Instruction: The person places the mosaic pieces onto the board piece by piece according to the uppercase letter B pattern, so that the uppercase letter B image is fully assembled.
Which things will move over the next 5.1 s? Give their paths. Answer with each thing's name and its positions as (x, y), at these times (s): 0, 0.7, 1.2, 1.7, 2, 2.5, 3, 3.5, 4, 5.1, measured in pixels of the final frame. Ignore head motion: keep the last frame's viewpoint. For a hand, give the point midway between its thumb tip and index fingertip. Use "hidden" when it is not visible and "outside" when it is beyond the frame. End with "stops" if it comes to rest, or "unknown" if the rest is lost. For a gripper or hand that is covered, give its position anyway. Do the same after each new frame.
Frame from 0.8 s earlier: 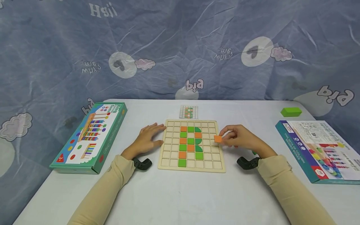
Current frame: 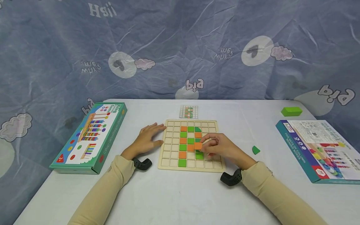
orange square tile: (199, 146) (191, 157) (191, 163) stops
dark green quarter-circle tile: (256, 150) (256, 150) (256, 150) (256, 150) (256, 150) (256, 150) (256, 150) (256, 150) (255, 151) (244, 151)
right hand: (206, 147) (199, 159) (199, 165) (199, 165) (201, 164) (224, 152) (250, 147) (260, 148) (258, 152) (247, 148)

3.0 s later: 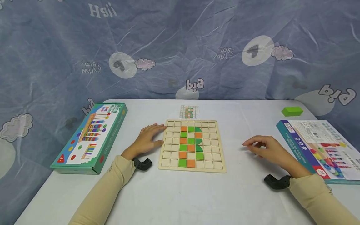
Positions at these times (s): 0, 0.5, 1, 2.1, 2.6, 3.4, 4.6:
dark green quarter-circle tile: (256, 150) (256, 150) (255, 151) (244, 151) (228, 151) (207, 159) (199, 163)
right hand: (250, 147) (261, 148) (259, 152) (247, 148) (232, 149) (214, 159) (207, 164)

